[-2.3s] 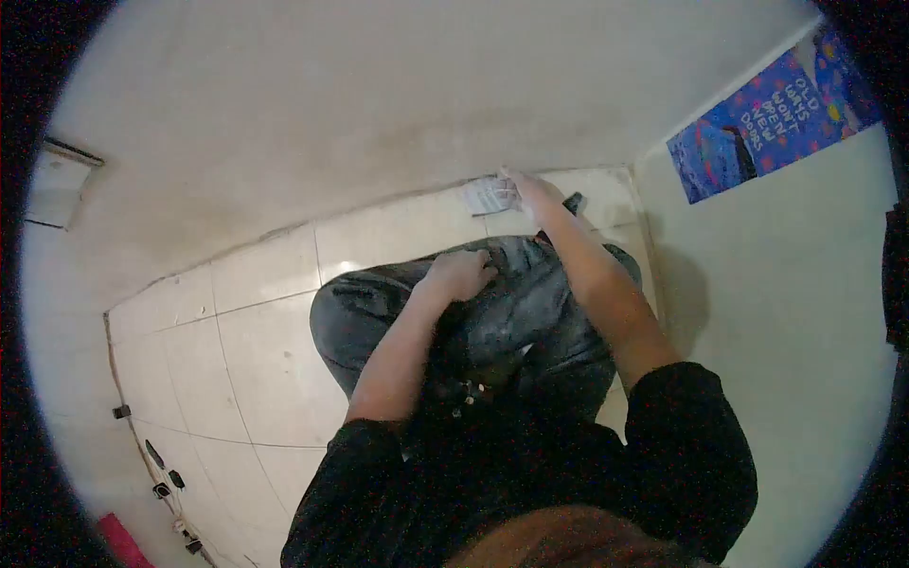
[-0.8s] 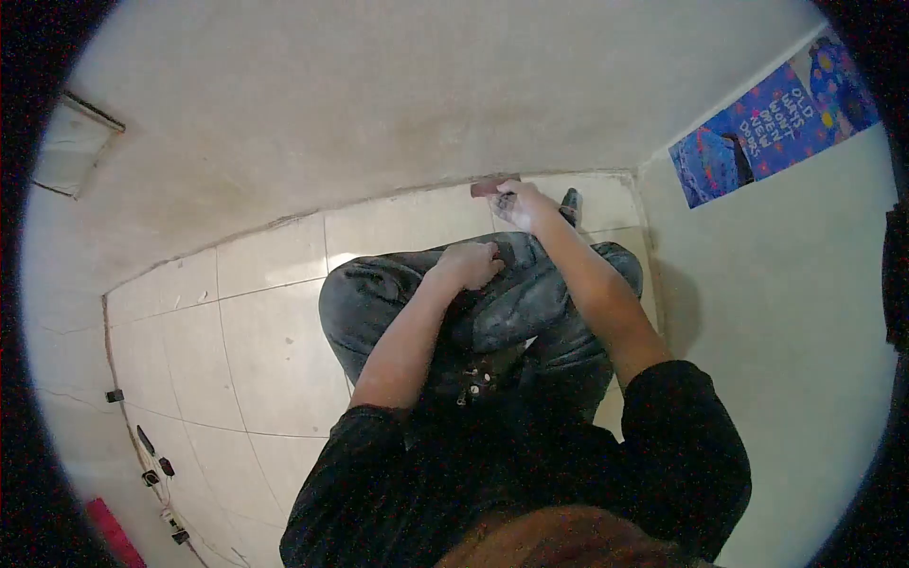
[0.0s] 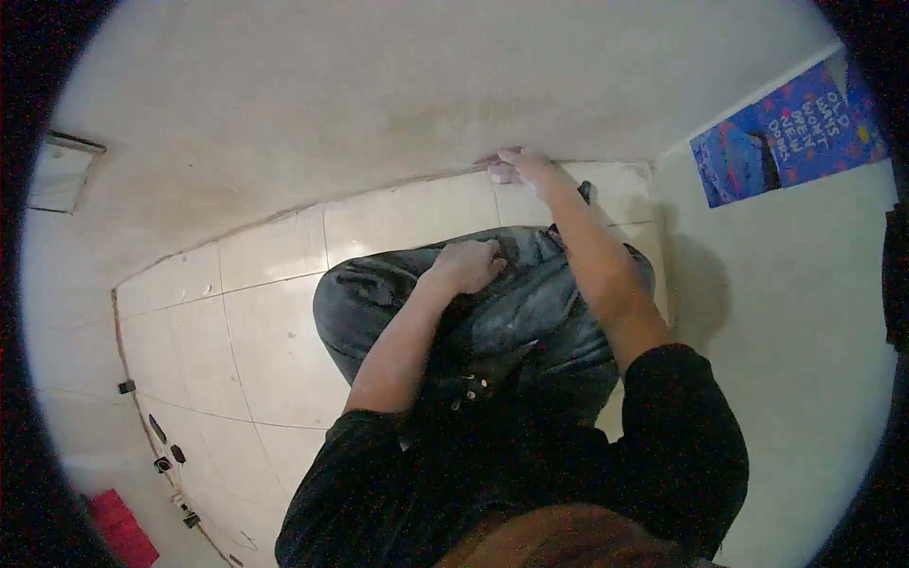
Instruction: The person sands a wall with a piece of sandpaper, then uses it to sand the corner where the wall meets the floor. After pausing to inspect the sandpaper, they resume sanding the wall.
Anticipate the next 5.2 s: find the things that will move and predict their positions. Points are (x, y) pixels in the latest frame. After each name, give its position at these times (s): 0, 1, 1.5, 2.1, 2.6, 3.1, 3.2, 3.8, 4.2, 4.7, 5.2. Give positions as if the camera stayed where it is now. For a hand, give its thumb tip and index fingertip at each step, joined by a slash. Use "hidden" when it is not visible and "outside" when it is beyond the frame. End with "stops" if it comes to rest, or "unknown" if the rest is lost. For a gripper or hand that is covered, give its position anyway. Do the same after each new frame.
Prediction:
reddish-brown sandpaper with white backing: (497, 160) (510, 159) (508, 148) (517, 150) (515, 147) (528, 156) (521, 153) (513, 154) (523, 153) (509, 141) (510, 146)

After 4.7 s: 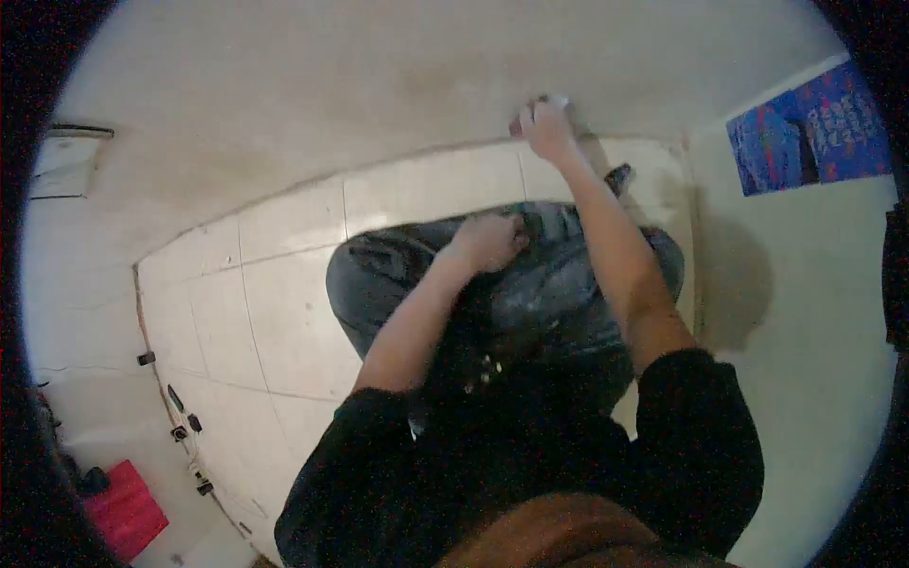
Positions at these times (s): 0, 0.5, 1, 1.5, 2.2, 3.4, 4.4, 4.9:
reddish-brown sandpaper with white backing: (535, 111) (537, 117) (538, 112) (542, 116) (543, 119) (547, 114) (546, 111) (552, 121)

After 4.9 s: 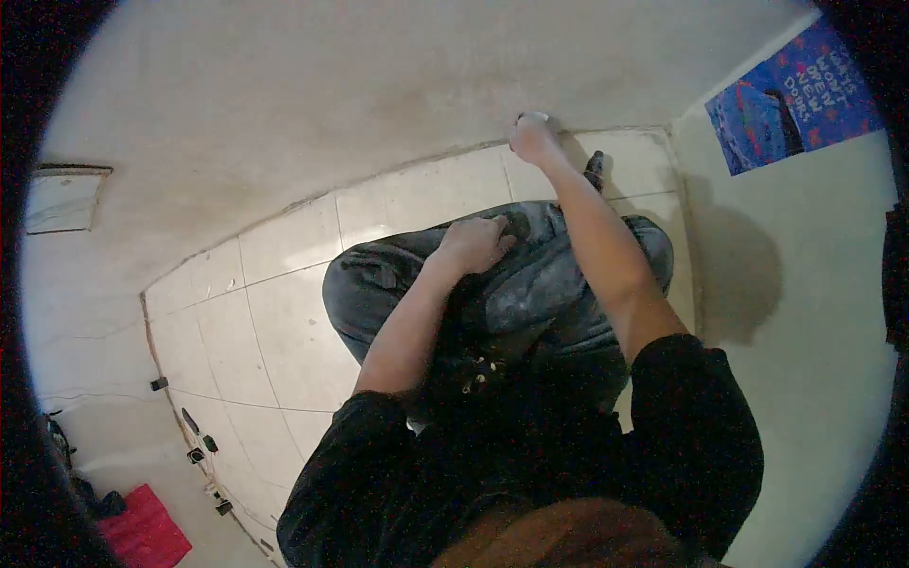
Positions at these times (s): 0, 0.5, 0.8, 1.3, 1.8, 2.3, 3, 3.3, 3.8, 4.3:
reddish-brown sandpaper with white backing: (528, 122) (518, 108) (516, 106) (521, 120) (521, 104) (536, 115) (541, 110) (537, 110) (535, 108) (536, 125)
right hand: (506, 123)/(515, 122) (499, 113)/(509, 120) (499, 115)/(508, 122) (501, 118)/(509, 126) (503, 113)/(509, 120) (513, 118)/(524, 118) (523, 115)/(532, 120) (520, 111)/(528, 113) (517, 114)/(525, 114) (513, 122)/(523, 125)

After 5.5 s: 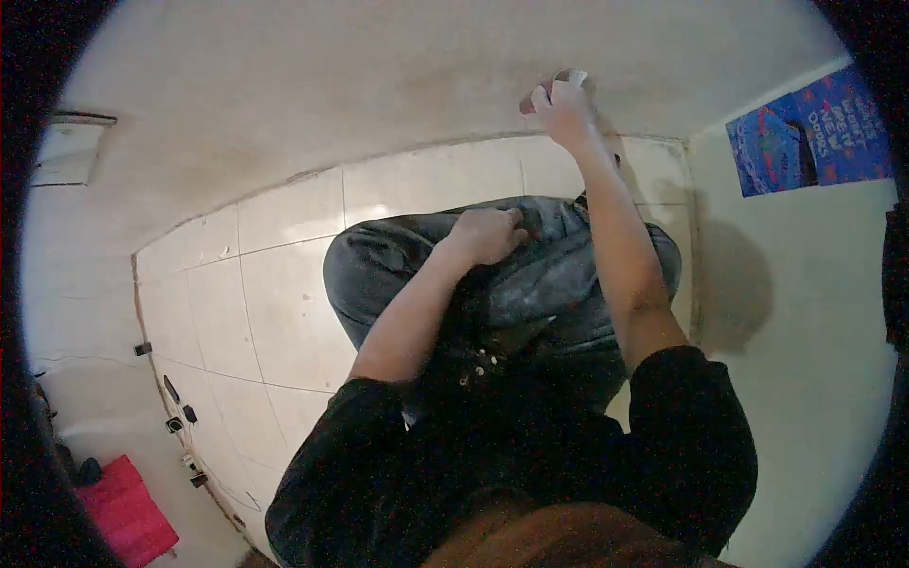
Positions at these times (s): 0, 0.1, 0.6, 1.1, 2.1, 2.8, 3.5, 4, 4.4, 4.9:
reddish-brown sandpaper with white backing: (550, 88) (557, 106) (549, 91) (552, 92) (556, 85) (555, 86) (556, 86) (554, 73) (551, 72) (553, 84)
right hand: (534, 95)/(538, 104) (539, 100)/(544, 107) (533, 90)/(535, 101) (538, 88)/(539, 103) (542, 82)/(544, 91) (544, 79)/(541, 90) (542, 78)/(550, 86) (546, 74)/(544, 87) (537, 75)/(532, 86) (540, 78)/(539, 93)

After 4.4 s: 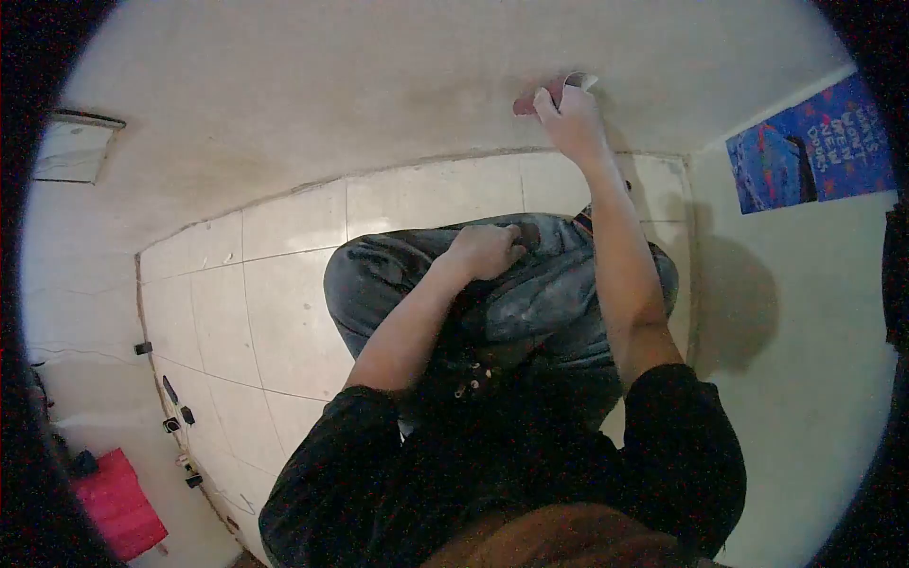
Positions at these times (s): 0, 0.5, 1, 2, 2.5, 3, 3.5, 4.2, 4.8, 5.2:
reddish-brown sandpaper with white backing: (552, 91) (555, 103) (550, 91) (517, 158) (498, 153) (495, 162) (612, 195) (617, 199) (499, 180) (502, 156)
left hand: (521, 251)/(514, 239) (521, 250)/(512, 238) (521, 250)/(512, 238) (510, 252)/(501, 242) (499, 256)/(506, 255) (501, 250)/(506, 249) (424, 214)/(414, 194) (295, 319)/(319, 297) (399, 315)/(401, 306) (455, 308)/(456, 288)
right hand: (539, 94)/(534, 105) (542, 97)/(541, 111) (538, 92)/(528, 101) (505, 155)/(514, 154) (486, 151)/(480, 156) (494, 163)/(485, 166) (605, 201)/(598, 189) (636, 201)/(619, 189) (494, 168)/(487, 186) (492, 150)/(486, 158)

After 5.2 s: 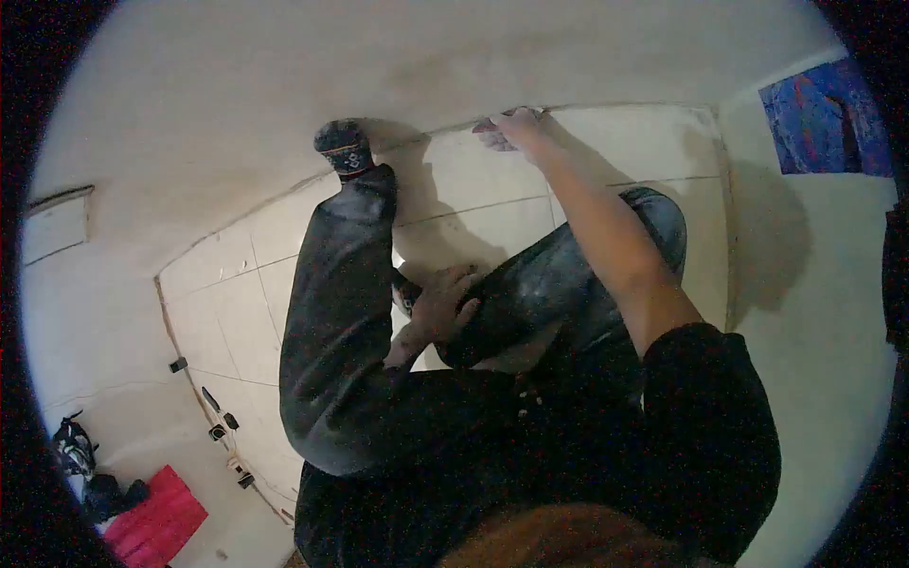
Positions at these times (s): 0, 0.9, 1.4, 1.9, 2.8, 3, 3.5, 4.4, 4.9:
reddish-brown sandpaper with white backing: (504, 121) (499, 117) (495, 120) (497, 122) (494, 125) (459, 112) (488, 121) (486, 107) (499, 102)
left hand: (472, 299)/(471, 277) (457, 289)/(452, 277) (456, 280)/(448, 276) stops
right hand: (492, 117)/(487, 125) (488, 116)/(494, 116) (482, 117)/(482, 116) (486, 125)/(482, 126) (481, 121)/(477, 128) (463, 113)/(460, 117) (470, 114)/(467, 120) (479, 107)/(484, 106) (486, 100)/(482, 107)

